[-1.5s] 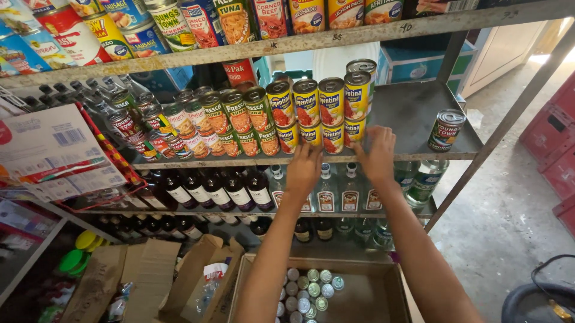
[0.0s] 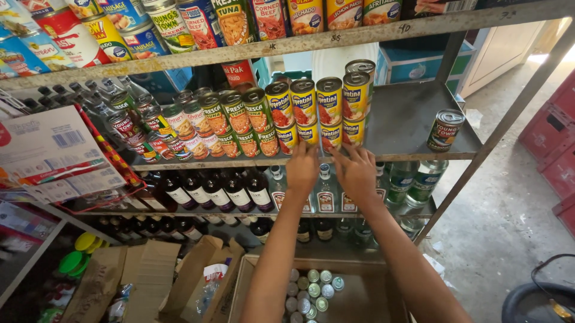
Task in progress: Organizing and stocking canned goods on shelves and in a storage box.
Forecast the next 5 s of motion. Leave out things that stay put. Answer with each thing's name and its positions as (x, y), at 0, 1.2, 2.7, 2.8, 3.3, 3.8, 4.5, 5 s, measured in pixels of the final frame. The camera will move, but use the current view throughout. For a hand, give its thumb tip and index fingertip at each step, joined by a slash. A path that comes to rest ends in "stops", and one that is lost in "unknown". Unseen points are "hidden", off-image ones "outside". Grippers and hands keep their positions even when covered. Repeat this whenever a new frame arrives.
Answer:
left hand: (316, 151)/(317, 146) (319, 152)/(316, 146) (394, 155)/(383, 133) (390, 173)/(385, 149) (348, 246)/(344, 228) (303, 322)/(300, 305) (302, 321)/(297, 309) (307, 293)/(302, 284)
right hand: (336, 160)/(332, 148) (345, 168)/(340, 154) (400, 154)/(423, 122) (402, 167)/(426, 134) (350, 246)/(356, 221) (330, 321)/(339, 299) outside outside

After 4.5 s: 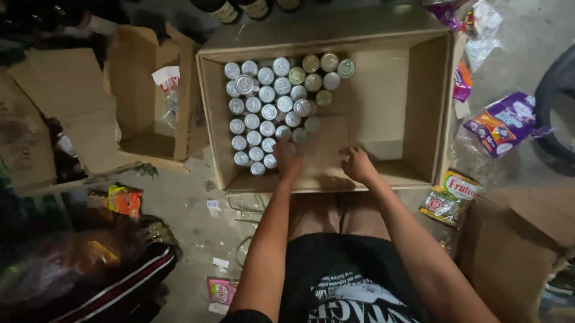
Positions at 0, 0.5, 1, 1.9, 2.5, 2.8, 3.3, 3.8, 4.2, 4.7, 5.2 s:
red Young's Town can: hidden (308, 100) (325, 133) (396, 203) hidden hidden hidden hidden hidden hidden hidden
left hand: (303, 148)/(295, 135) (309, 115)/(299, 102) (310, 113)/(322, 105) (391, 250)/(396, 181) unknown
right hand: (342, 162)/(340, 151) (344, 147)/(341, 144) (352, 136)/(338, 131) (445, 273)/(414, 221) unknown

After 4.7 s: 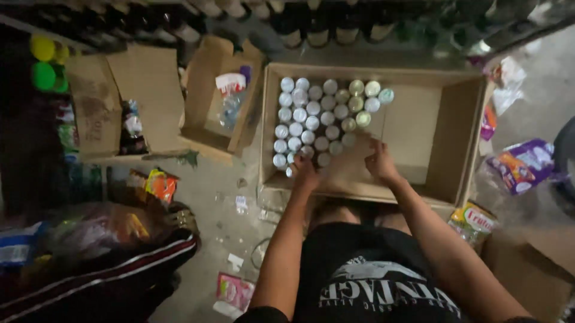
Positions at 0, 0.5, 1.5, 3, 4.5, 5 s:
red Young's Town can: (300, 97) (300, 97) (335, 136) hidden hidden hidden
left hand: (321, 170)/(307, 154) (304, 128)/(292, 119) (337, 148)/(328, 136) outside (319, 193)/(317, 179) (319, 190)/(317, 180)
right hand: (371, 155)/(372, 138) (336, 142)/(338, 129) (342, 136)/(347, 127) unknown

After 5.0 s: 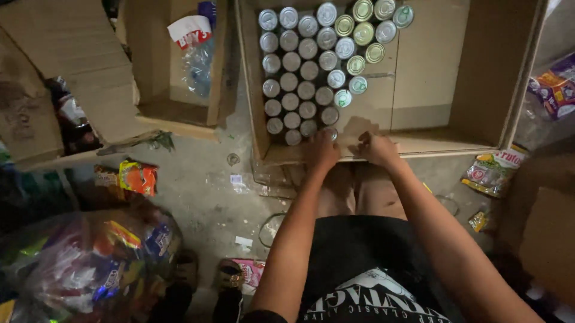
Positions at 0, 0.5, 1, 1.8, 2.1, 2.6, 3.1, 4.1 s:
orange-red Uni-Pak can: hidden (317, 90) (314, 88) (333, 116) (352, 105) (453, 104) outside hidden
left hand: (335, 143)/(329, 132) (323, 108)/(317, 88) (320, 98)/(316, 79) (318, 103)/(323, 95) (325, 92)/(339, 81) (425, 108)/(428, 84) outside unknown
right hand: (351, 148)/(363, 139) (345, 115)/(350, 101) (339, 99)/(339, 92) (361, 96)/(338, 102) (373, 102)/(340, 105) (472, 113)/(433, 102) outside unknown

